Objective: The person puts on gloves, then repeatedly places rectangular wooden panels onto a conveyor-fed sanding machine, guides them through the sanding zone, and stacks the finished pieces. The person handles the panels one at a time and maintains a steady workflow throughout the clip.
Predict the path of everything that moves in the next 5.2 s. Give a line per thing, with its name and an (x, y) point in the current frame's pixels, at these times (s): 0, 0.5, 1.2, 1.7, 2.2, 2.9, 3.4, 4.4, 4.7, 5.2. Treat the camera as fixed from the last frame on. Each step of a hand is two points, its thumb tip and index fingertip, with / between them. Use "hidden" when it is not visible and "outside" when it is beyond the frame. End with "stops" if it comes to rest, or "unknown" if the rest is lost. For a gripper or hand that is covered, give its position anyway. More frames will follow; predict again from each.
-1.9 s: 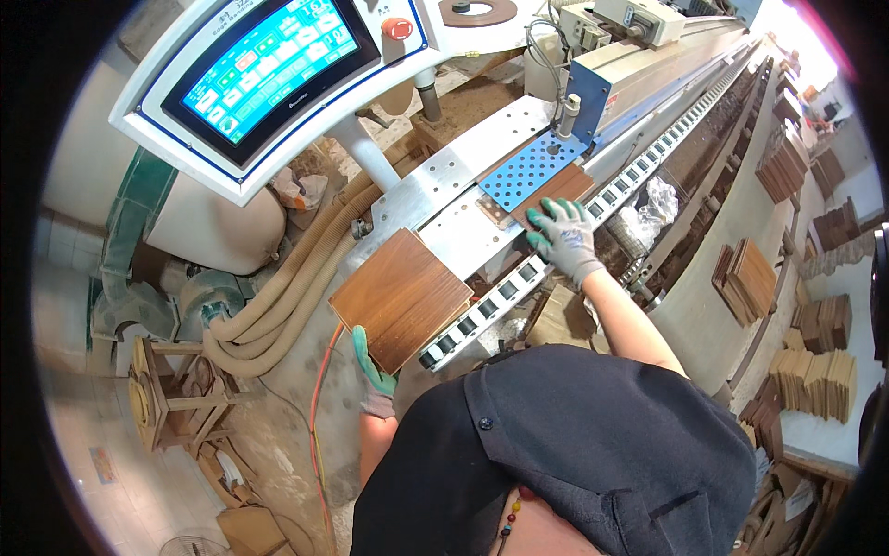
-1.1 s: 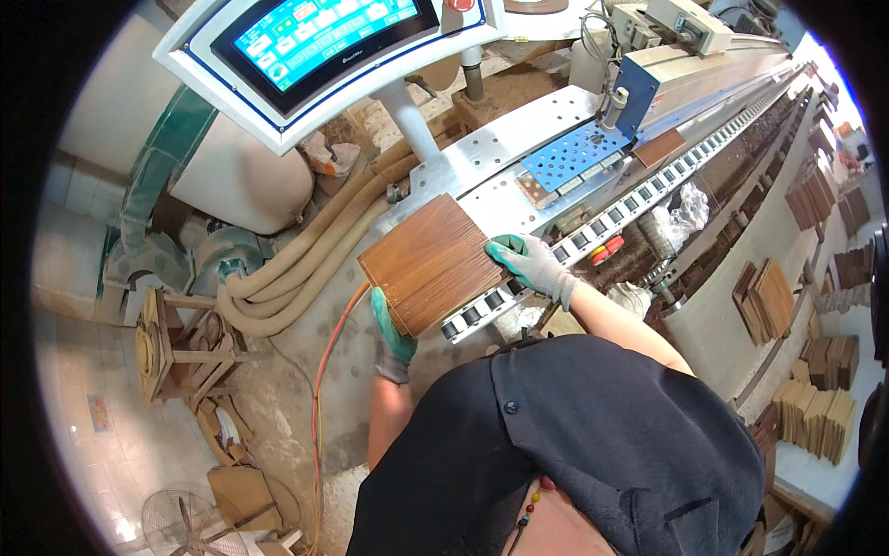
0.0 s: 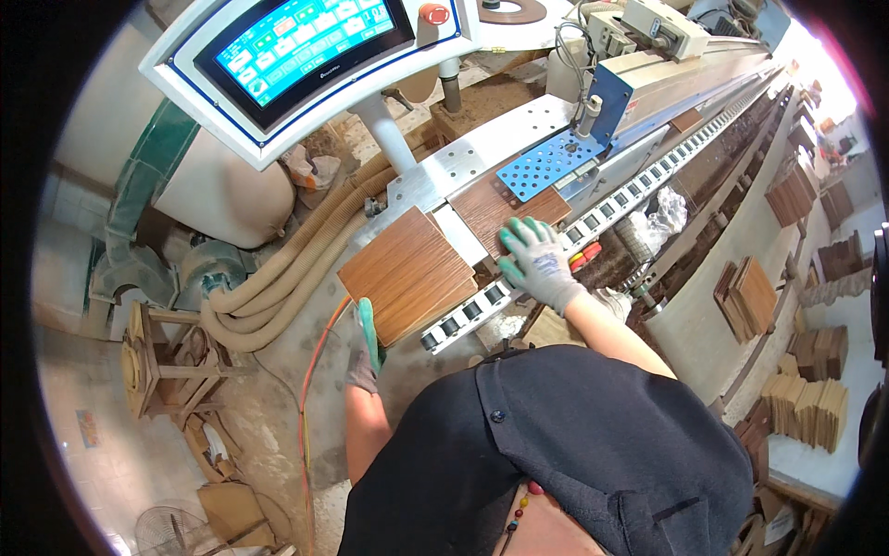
brown wooden panel: (508, 211) (496, 218) (492, 217) (519, 211) (588, 184) (726, 112) stops
brown wooden panel: (406, 275) (395, 282) (389, 270) (414, 271) (418, 270) (403, 283) (520, 225) (519, 213) (531, 208) (551, 206)
left hand: (356, 302)/(366, 289) (367, 297)/(371, 279) (369, 295)/(357, 278) (371, 301)/(367, 285) (382, 312)/(378, 294) (376, 298)/(387, 283) (405, 328)/(375, 294) (407, 325)/(371, 297) (400, 323)/(370, 295) (399, 323)/(370, 297)
right hand: (509, 258)/(511, 230) (494, 265)/(498, 234) (479, 292)/(488, 281) (499, 259)/(498, 237) (560, 212)/(559, 191) (476, 255)/(474, 253) (575, 213)/(568, 204) (495, 261)/(495, 240) stops

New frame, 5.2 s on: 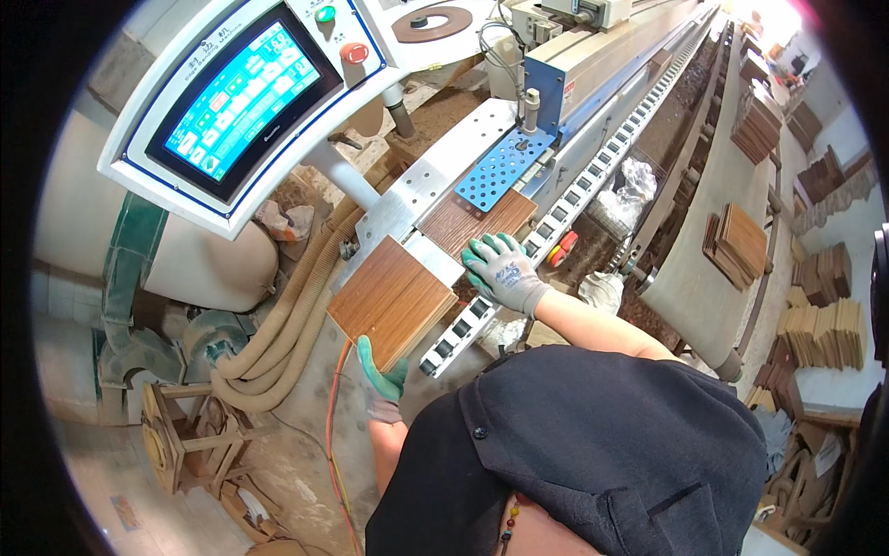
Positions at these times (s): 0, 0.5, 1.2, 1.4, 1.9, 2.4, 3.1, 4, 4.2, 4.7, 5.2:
brown wooden panel: (478, 224) (486, 213) (547, 168) (557, 157) (574, 128) (574, 128) (574, 128) (574, 128) (574, 128) hidden hidden
brown wooden panel: (389, 300) (390, 301) (390, 301) (387, 302) (406, 288) (481, 228) (475, 224) (477, 225) (477, 224) (484, 216) (549, 170)
left hand: (398, 355)/(364, 336) (368, 342)/(373, 332) (361, 340)/(376, 333) (364, 346)/(374, 333) (398, 351)/(375, 331) (397, 356)/(368, 335) (397, 350)/(372, 332) (397, 354)/(372, 333) (406, 358)/(366, 337) (368, 341)/(375, 333) (363, 341)/(375, 334)
right hand: (474, 276)/(469, 256) (480, 271)/(473, 252) (538, 203)/(534, 180) (538, 194)/(541, 179) (468, 261)/(464, 257) (537, 209)/(530, 197) (475, 275)/(472, 254) (474, 277)/(471, 256) (473, 277)/(471, 255) (483, 267)/(478, 246) (536, 203)/(532, 183)

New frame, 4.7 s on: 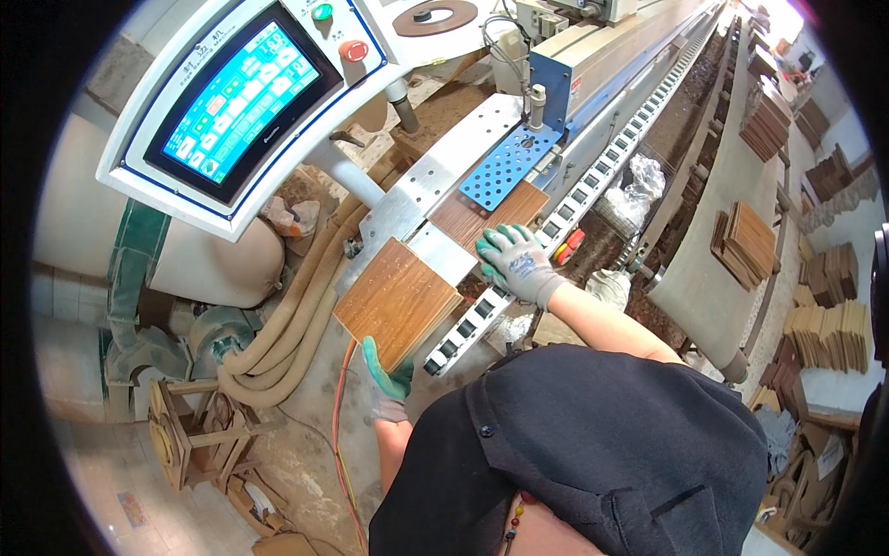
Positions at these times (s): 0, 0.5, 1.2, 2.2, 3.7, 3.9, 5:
brown wooden panel: (489, 215) (555, 167) (599, 124) (599, 124) (599, 124) hidden hidden
brown wooden panel: (396, 302) (395, 300) (376, 323) (460, 238) (484, 228) (485, 226) (559, 151)
left hand: (373, 340)/(380, 331) (368, 340)/(380, 333) (367, 339)/(386, 323) (378, 339)/(383, 323) (380, 340)/(378, 327) (380, 340)/(378, 327) (400, 350)/(383, 332)
right hand: (489, 265)/(484, 244) (543, 200)/(539, 179) (457, 275)/(456, 273) (485, 272)/(484, 244) (479, 274)/(477, 250) (479, 274)/(477, 249) (505, 221)/(508, 202)

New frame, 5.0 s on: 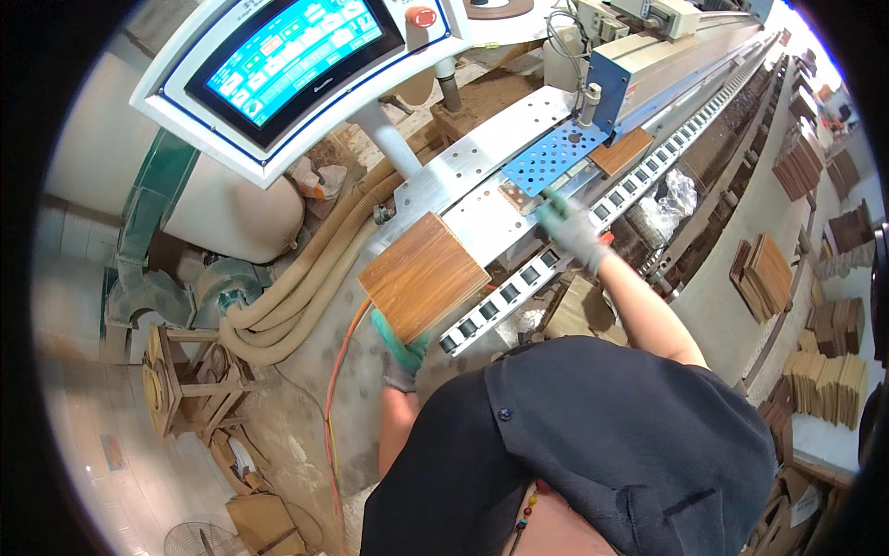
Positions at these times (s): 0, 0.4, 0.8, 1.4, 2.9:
brown wooden panel: (424, 277) (454, 255) (519, 217) (512, 210) (512, 210)
left hand: (416, 323)/(401, 302) (396, 309)/(413, 297) (424, 329)/(396, 301) (419, 324)/(390, 298) (416, 331)/(387, 306)
right hand: (540, 211)/(545, 193) (513, 241)/(508, 223) (571, 211)/(567, 195) (498, 267)/(499, 241) (500, 267)/(498, 242)

